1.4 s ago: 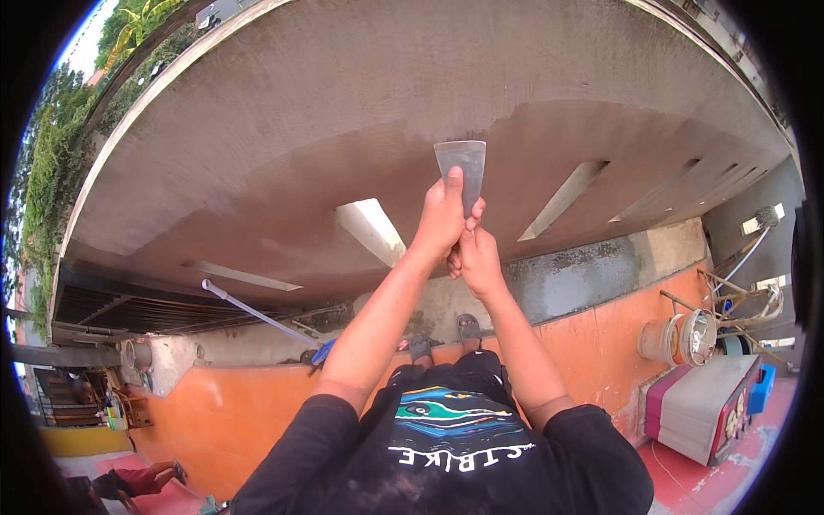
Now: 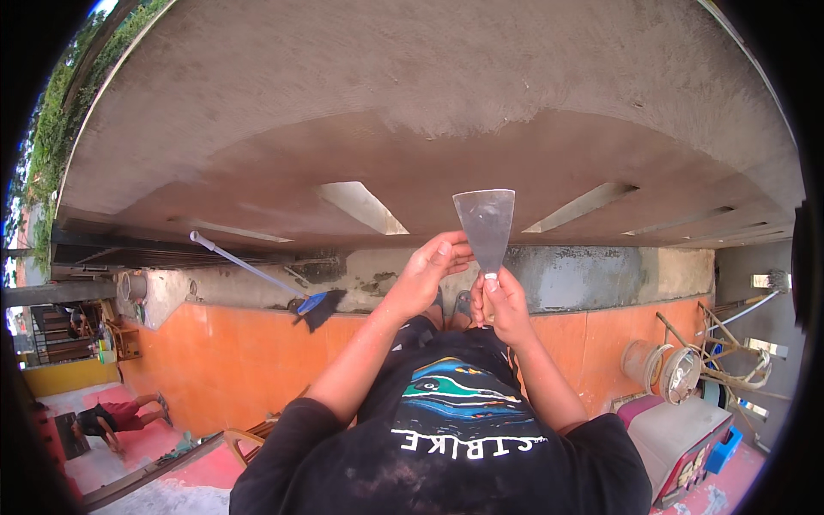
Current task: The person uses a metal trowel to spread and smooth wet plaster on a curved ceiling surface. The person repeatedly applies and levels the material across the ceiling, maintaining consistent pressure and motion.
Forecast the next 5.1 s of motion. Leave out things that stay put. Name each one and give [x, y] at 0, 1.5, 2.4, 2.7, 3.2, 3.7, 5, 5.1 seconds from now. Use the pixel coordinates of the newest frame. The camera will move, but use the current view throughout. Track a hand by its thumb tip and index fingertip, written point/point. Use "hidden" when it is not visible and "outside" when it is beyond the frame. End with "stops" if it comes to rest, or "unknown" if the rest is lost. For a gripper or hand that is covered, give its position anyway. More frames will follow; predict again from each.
metal putty scraper: [488, 247] [462, 192] [472, 195] [462, 169] [458, 162] [466, 190] [510, 209] [508, 210]
left hand: [445, 237]/[470, 232] [445, 169]/[469, 193] [450, 171]/[475, 196] [438, 152]/[471, 176] [428, 150]/[462, 166] [446, 169]/[471, 196] [311, 376]/[287, 278] [290, 416]/[266, 298]
right hand: [488, 277]/[478, 285] [451, 222]/[438, 219] [463, 221]/[451, 229] [459, 207]/[443, 222] [455, 204]/[436, 207] [458, 222]/[442, 227] [500, 241]/[486, 257] [500, 241]/[486, 257]

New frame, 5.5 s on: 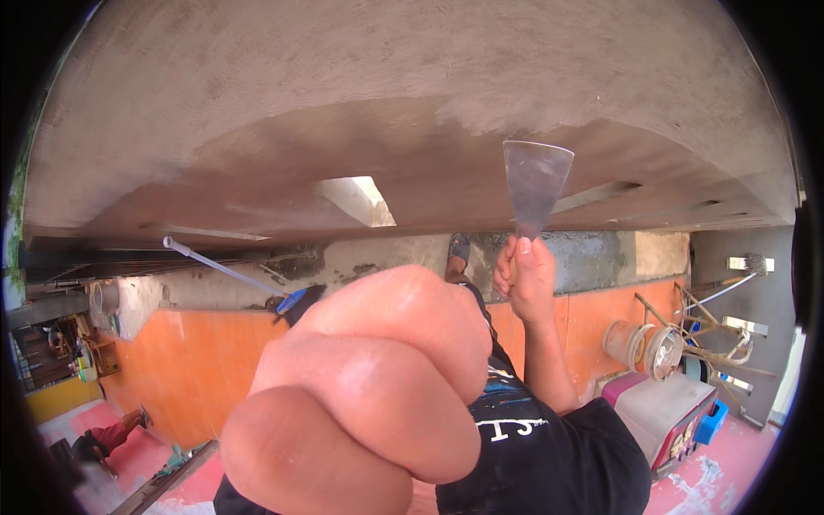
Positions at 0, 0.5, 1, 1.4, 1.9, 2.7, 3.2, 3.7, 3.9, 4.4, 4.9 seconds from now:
metal putty scraper: [532, 206] [529, 195] [515, 193] [511, 194] [514, 199] [545, 168] [513, 198] [530, 189] [511, 191] [561, 156] [519, 169]
left hand: outside/[405, 490] [580, 396]/[489, 373] [505, 192]/[516, 205] [509, 182]/[522, 210] [511, 196]/[524, 224] [533, 168]/[543, 201] [509, 191]/[522, 222] [526, 181]/[540, 213] [506, 189]/[521, 220] [551, 155]/[562, 193] [516, 161]/[533, 195]
right hand: [524, 238]/[509, 253] [518, 226]/[505, 241] [508, 232]/[483, 247] [500, 228]/[473, 224] [503, 242]/[482, 244] [523, 223]/[495, 216] [506, 239]/[481, 240] [522, 235]/[492, 236] [499, 238]/[480, 246] [537, 216]/[511, 203] [507, 213]/[489, 223]

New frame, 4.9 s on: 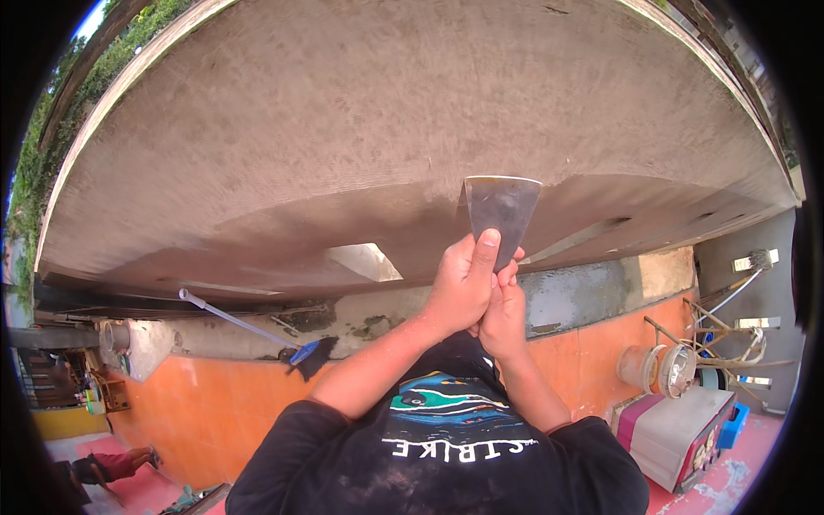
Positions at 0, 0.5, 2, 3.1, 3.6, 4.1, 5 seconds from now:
metal putty scraper: [502, 230] [501, 254] [514, 245] [503, 254] [516, 221] [507, 250] [503, 244]
left hand: [495, 227]/[516, 253] [491, 253]/[512, 277] [506, 245]/[524, 270] [497, 250]/[515, 276] [509, 219]/[526, 249] [501, 250]/[516, 275] [496, 242]/[511, 266]
right hand: [494, 271]/[479, 281] [495, 295]/[480, 303] [508, 287]/[489, 292] [500, 294]/[480, 304] [503, 266]/[492, 273] [502, 292]/[480, 300] [497, 282]/[482, 298]

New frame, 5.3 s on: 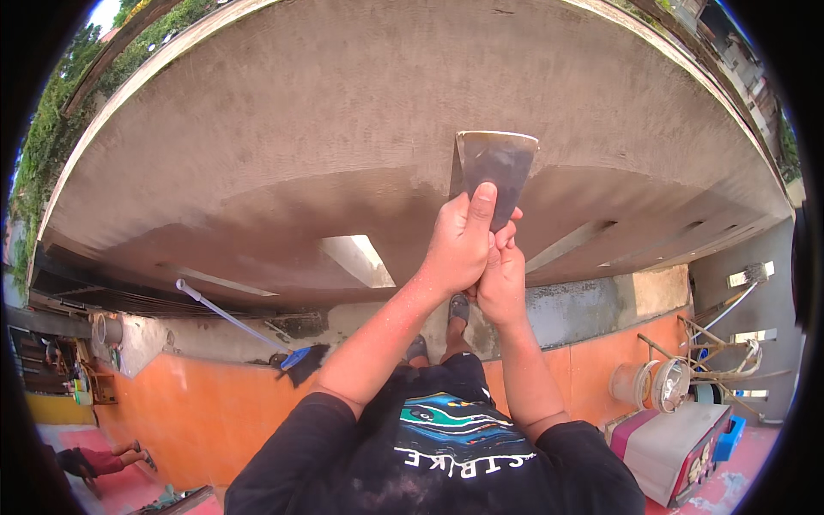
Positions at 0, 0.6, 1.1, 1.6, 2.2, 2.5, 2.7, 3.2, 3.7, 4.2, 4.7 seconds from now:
metal putty scraper: [498, 189] [491, 240] [526, 183] [493, 240] [501, 232] [494, 240] [494, 236] [499, 243] [509, 186] [496, 242] [503, 215]
left hand: [487, 191]/[509, 224] [482, 237]/[501, 264] [505, 185]/[525, 223] [484, 237]/[502, 264] [495, 224]/[514, 255] [485, 236]/[503, 265] [486, 225]/[506, 256] [491, 237]/[510, 268] [491, 190]/[514, 223] [487, 240]/[507, 268] [489, 212]/[512, 246]
right hand: [494, 240]/[475, 251] [484, 280]/[473, 294] [510, 238]/[487, 244] [483, 277]/[473, 290] [492, 270]/[480, 284] [486, 278]/[476, 293] [485, 268]/[474, 282] [494, 278]/[475, 289] [498, 240]/[482, 249] [490, 282]/[475, 292] [489, 261]/[479, 273]

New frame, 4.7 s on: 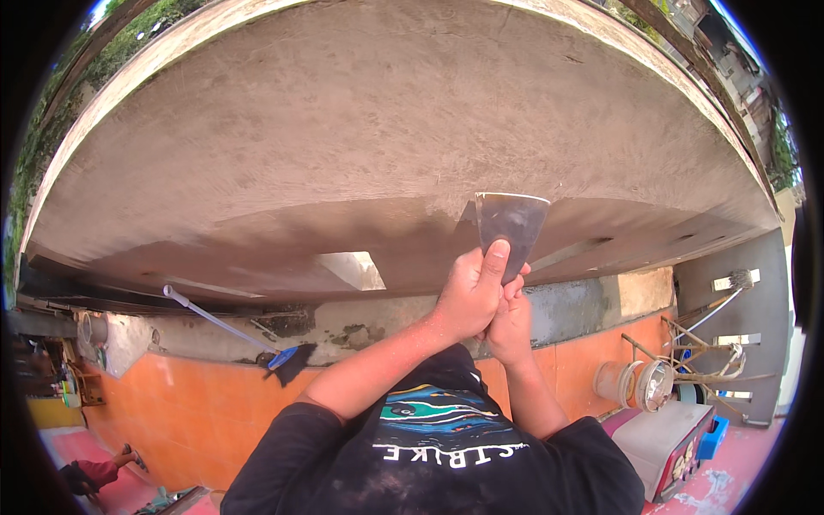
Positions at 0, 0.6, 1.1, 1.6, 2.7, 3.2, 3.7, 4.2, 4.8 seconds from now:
metal putty scraper: [511, 241] [512, 226] [496, 260] [495, 262] [484, 271] [501, 259] [494, 242] [497, 253] [494, 262]
left hand: [501, 242]/[518, 272] [497, 232]/[513, 261] [493, 253]/[503, 283] [492, 256]/[503, 284] [483, 266]/[492, 290] [502, 254]/[511, 280] [499, 239]/[506, 267] [496, 246]/[505, 275] [490, 258]/[498, 286]
right hand: [495, 284]/[484, 294] [493, 274]/[479, 285] [485, 290]/[468, 305] [483, 297]/[466, 306] [475, 310]/[461, 311] [491, 299]/[473, 317] [485, 282]/[470, 300] [485, 288]/[468, 310] [483, 298]/[467, 317]

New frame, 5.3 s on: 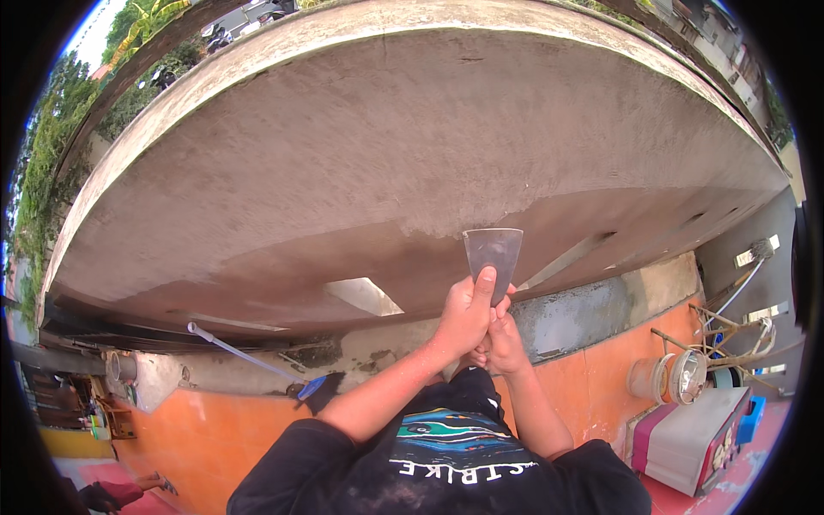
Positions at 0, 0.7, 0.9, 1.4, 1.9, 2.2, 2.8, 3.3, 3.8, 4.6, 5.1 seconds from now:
metal putty scraper: [497, 268] [490, 276] [492, 255] [498, 253] [502, 246] [491, 269] [496, 264] [495, 268] [494, 269] [497, 253] [494, 266]
right hand: [495, 302]/[478, 326] [488, 305]/[472, 328] [489, 294]/[472, 317] [493, 292]/[475, 313] [500, 293]/[473, 297] [491, 304]/[474, 326] stops

